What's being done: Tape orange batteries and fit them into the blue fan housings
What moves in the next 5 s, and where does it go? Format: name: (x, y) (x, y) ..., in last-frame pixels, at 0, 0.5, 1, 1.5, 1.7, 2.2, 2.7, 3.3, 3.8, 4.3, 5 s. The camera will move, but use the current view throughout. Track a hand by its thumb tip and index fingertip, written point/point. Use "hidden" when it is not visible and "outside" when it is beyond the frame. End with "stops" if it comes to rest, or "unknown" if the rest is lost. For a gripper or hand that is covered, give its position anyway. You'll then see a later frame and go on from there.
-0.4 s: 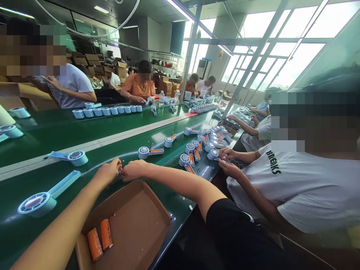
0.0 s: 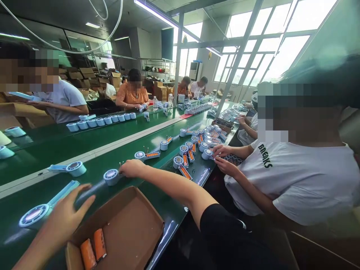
orange battery: (100, 244) (100, 244) (100, 244) (109, 242) (102, 239) outside (111, 241) (126, 233) (131, 234) (175, 192) (165, 187)
blue fan housing: (114, 176) (119, 182) stops
blue fan housing: (42, 212) (42, 212) (42, 212) (42, 212) (42, 212) (42, 212) (42, 212) (42, 212) (42, 212) (42, 212) (117, 171)
right hand: (123, 176)/(121, 177) outside outside (112, 244)/(108, 238) (100, 243)/(96, 228) outside (119, 240)/(123, 226) (131, 234)/(137, 209) (141, 219)/(148, 201) (179, 196)/(186, 189) (166, 189)/(175, 182)

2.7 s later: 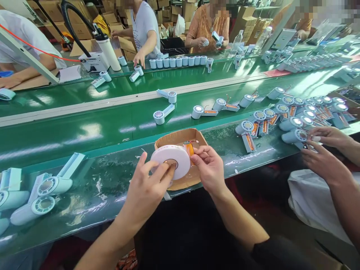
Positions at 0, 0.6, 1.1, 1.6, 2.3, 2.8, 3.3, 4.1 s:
white tape roll: (170, 162) (177, 164) (178, 174) (117, 172) stops
orange battery: (190, 150) (200, 151) (204, 154) (248, 147) (242, 137) (215, 110) (199, 112) hidden
blue fan housing: (162, 116) (162, 116) (162, 116) (162, 116) (184, 106) (189, 117) stops
left hand: (164, 173)/(175, 166) (174, 174)/(183, 165) (189, 187)/(187, 177) (148, 150)/(148, 141) (176, 112)/(177, 108) (180, 123)/(184, 123) (188, 118)/(189, 118) (194, 108)/(195, 108)
right hand: (191, 154)/(191, 147) (197, 155)/(201, 142) (207, 150)/(211, 141) (247, 152)/(254, 151) (238, 139)/(243, 138) (211, 114)/(214, 104) (196, 113)/(197, 109) (192, 121)/(190, 119)

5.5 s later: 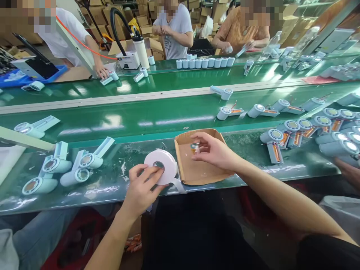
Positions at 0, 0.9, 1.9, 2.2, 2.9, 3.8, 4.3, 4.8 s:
white tape roll: (160, 167) (173, 160) (130, 158) (127, 163) stops
orange battery: (196, 148) (203, 169) (291, 134) (263, 151) (254, 146) (251, 125) hidden hidden
blue fan housing: (224, 93) (224, 93) (224, 93) (224, 93) (241, 83) (223, 128) (225, 124) (223, 127)
left hand: (163, 179)/(164, 171) (174, 170)/(181, 164) (146, 165)/(140, 160) (146, 149)/(144, 140) (252, 88)/(239, 85) (212, 130)/(214, 131) (224, 122)/(225, 123) unknown
right hand: (188, 157)/(188, 144) (195, 205)/(190, 197) (285, 138)/(283, 131) (262, 153)/(263, 147) (255, 149)/(252, 146) (249, 126)/(249, 120) (226, 131)/(224, 125) (220, 130)/(221, 129)

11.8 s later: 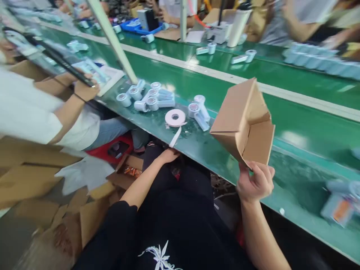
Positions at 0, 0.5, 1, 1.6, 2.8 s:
shallow cardboard tray: (245, 124) (140, 154) (129, 159) (135, 171) (135, 171)
left hand: (184, 156)/(183, 152) (180, 188)/(179, 185) (89, 225)/(97, 222) (128, 206)/(120, 212) (125, 214)/(122, 223)
right hand: (241, 163)/(243, 164) (162, 171)/(160, 173) (139, 166)/(138, 168) (144, 178)/(144, 179) (121, 210)/(125, 210)

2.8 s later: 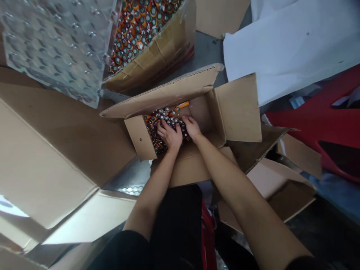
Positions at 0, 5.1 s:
right hand: (181, 116)/(179, 119) (166, 141)/(163, 133)

